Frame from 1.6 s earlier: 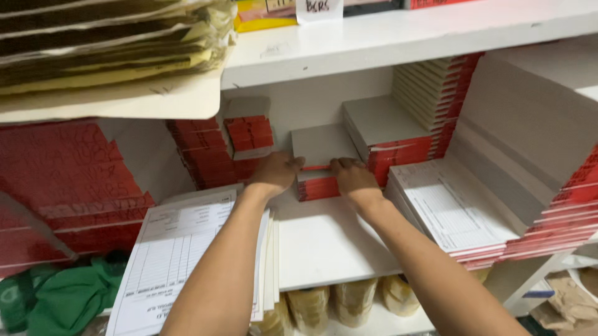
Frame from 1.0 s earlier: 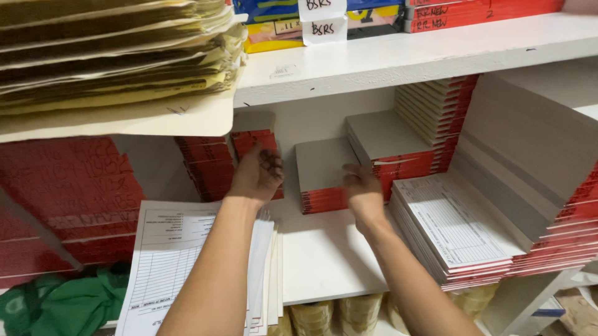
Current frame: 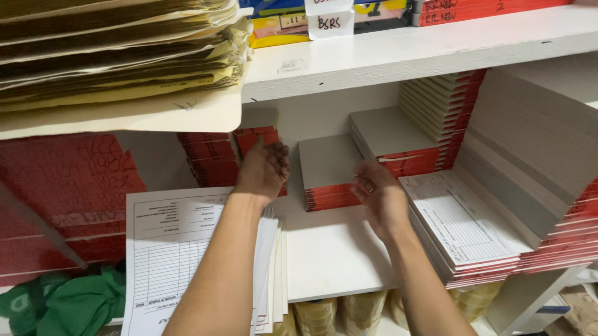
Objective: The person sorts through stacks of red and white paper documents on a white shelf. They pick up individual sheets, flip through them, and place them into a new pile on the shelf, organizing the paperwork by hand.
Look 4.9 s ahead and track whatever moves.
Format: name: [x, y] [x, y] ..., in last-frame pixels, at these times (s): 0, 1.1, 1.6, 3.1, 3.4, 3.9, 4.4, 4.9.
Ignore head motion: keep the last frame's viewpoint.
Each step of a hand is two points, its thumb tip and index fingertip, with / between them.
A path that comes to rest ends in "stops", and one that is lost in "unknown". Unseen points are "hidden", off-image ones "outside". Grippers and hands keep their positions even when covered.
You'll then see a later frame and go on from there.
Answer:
red-edged paper pad: [332, 161] [332, 154] [335, 165] [184, 293] [184, 293] [184, 293] [184, 293] hidden
red-edged paper pad: hidden hidden hidden [326, 168] [329, 166] [322, 154] [186, 254] [198, 265]
left hand: [261, 137]/[279, 146] [326, 163]/[315, 163] [312, 152]/[307, 157] [215, 252]/[205, 231] [228, 245]/[215, 231] [226, 243]/[216, 231] [52, 242]/[146, 228] [142, 276]/[138, 256]
right hand: [375, 173]/[369, 162] [356, 187]/[348, 173] [361, 194]/[357, 186] [349, 191]/[339, 179] [343, 181]/[341, 179] [346, 171]/[342, 166] [224, 268]/[204, 254] [288, 245]/[286, 236]

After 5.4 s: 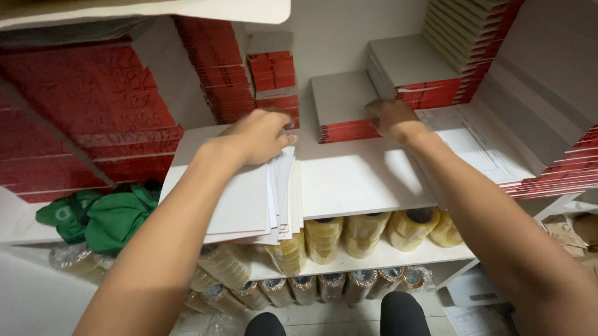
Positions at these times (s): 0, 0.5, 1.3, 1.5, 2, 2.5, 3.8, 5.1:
left hand: [289, 138]/[288, 131] [299, 131]/[291, 130] [306, 130]/[290, 131] [300, 133]/[287, 130] [297, 135]/[282, 134] [303, 133]/[292, 128] [293, 136]/[288, 129] [303, 132]/[292, 128]
right hand: [374, 122]/[368, 115] [377, 118]/[371, 119] [384, 127]/[371, 117] [378, 128]/[370, 115] [373, 135]/[367, 109] [372, 134]/[369, 107] [373, 131]/[370, 111] [372, 129]/[370, 111]

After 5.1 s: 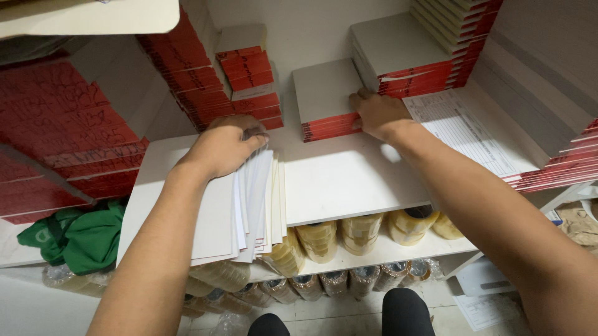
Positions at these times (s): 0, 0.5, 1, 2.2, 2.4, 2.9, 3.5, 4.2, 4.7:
red-edged paper pad: [329, 90] [329, 89] [329, 81] [177, 177] [170, 193] [178, 197] stops
red-edged paper pad: hidden hidden [321, 104] [321, 104] [321, 104] [321, 104] [319, 89] [319, 87] [308, 76]
left hand: [268, 136]/[261, 130] [266, 139]/[253, 140] [271, 134]/[261, 134] [125, 172]/[126, 156] [130, 193]/[127, 174] [213, 170]/[198, 160] [216, 164]/[204, 156] [217, 165]/[204, 158] [217, 164]/[206, 152]
right hand: [355, 122]/[353, 102] [356, 111]/[355, 101] [359, 103]/[352, 99] [219, 203]/[206, 200] [202, 240]/[191, 217] [347, 127]/[343, 115] [340, 101]/[340, 99] [351, 110]/[341, 93] [355, 71]/[349, 67]

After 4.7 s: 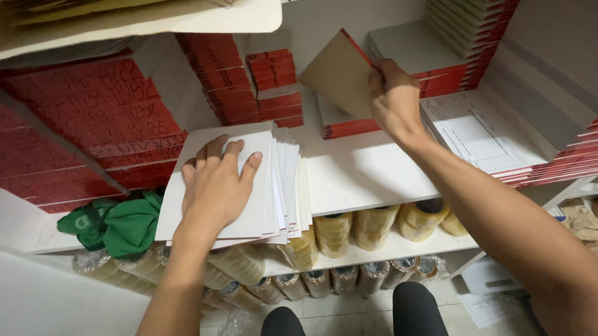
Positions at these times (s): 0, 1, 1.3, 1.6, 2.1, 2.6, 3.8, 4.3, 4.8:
red-edged paper pad: [340, 77] [239, 156] [244, 158] [242, 161] [242, 161] [242, 161] hidden hidden hidden
red-edged paper pad: [336, 114] [336, 114] [336, 114] [336, 114] [355, 82] [268, 98] [248, 167] stops
red-edged paper pad: hidden hidden hidden hidden [345, 105] [345, 105] [345, 105] [340, 81] [206, 159]
left hand: [256, 154]/[241, 145] [131, 145]/[137, 141] [224, 168]/[216, 163] [229, 170]/[218, 162] [227, 170]/[215, 164] [223, 167]/[213, 164] [233, 171]/[222, 155] [232, 172]/[222, 158] [180, 168]/[173, 143]
right hand: [377, 73]/[370, 70] [247, 186]/[235, 180] [249, 207]/[242, 199] [356, 120]/[349, 109] [367, 98]/[362, 95] [316, 94]/[306, 88] [347, 126]/[346, 114] [357, 91]/[354, 83] [265, 149]/[247, 143]

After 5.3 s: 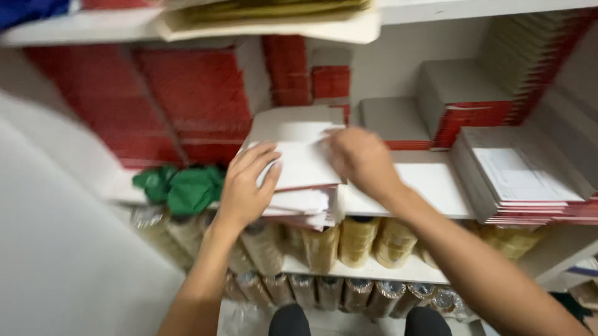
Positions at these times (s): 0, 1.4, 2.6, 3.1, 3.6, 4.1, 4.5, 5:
red-edged paper pad: [393, 119] [377, 90] [297, 140] [297, 140] [297, 140] hidden hidden hidden
red-edged paper pad: hidden [393, 128] [393, 128] [399, 111] [380, 102] [296, 135] [299, 142] [299, 142]
left hand: [280, 167]/[281, 158] [282, 166]/[284, 155] [263, 162]/[263, 159] [265, 163]/[268, 160] [267, 163]/[266, 158] [264, 165]/[249, 141] [300, 178]/[283, 147] [312, 135]/[295, 135]
right hand: [334, 153]/[331, 147] [424, 90]/[417, 72] [404, 150]/[399, 138] [410, 129]/[407, 128] [415, 109]/[408, 100] [318, 170]/[299, 159] [376, 136]/[381, 135] [399, 142]/[396, 137]

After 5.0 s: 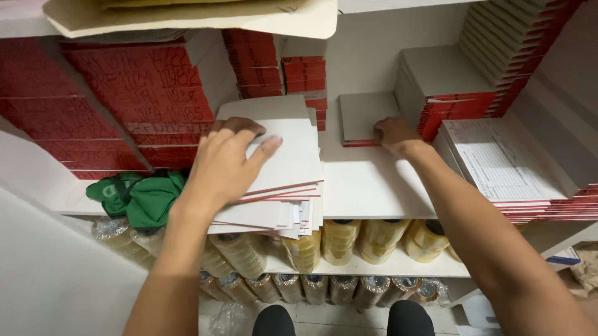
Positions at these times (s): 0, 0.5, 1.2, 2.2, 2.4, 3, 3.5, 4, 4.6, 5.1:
red-edged paper pad: [368, 117] [375, 91] [254, 152] [267, 140] [267, 140] hidden hidden hidden hidden hidden
red-edged paper pad: hidden [361, 131] [361, 131] [364, 106] [375, 96] [248, 137] [262, 136] stops
left hand: [276, 142]/[259, 140] [265, 142]/[260, 140] [259, 152]/[238, 155] [269, 165]/[251, 168] [268, 166]/[248, 168] [259, 183]/[230, 159] [264, 183]/[241, 165] [268, 181]/[243, 166] [250, 172]/[245, 170] [260, 183]/[253, 167]
right hand: [378, 134]/[375, 128] [401, 87]/[398, 87] [270, 179]/[260, 168] [386, 119]/[387, 120] [402, 92]/[401, 92] [267, 177]/[256, 165] [405, 163]/[397, 148] [379, 164]/[384, 155] [381, 170]/[382, 160] [388, 185]/[387, 172]

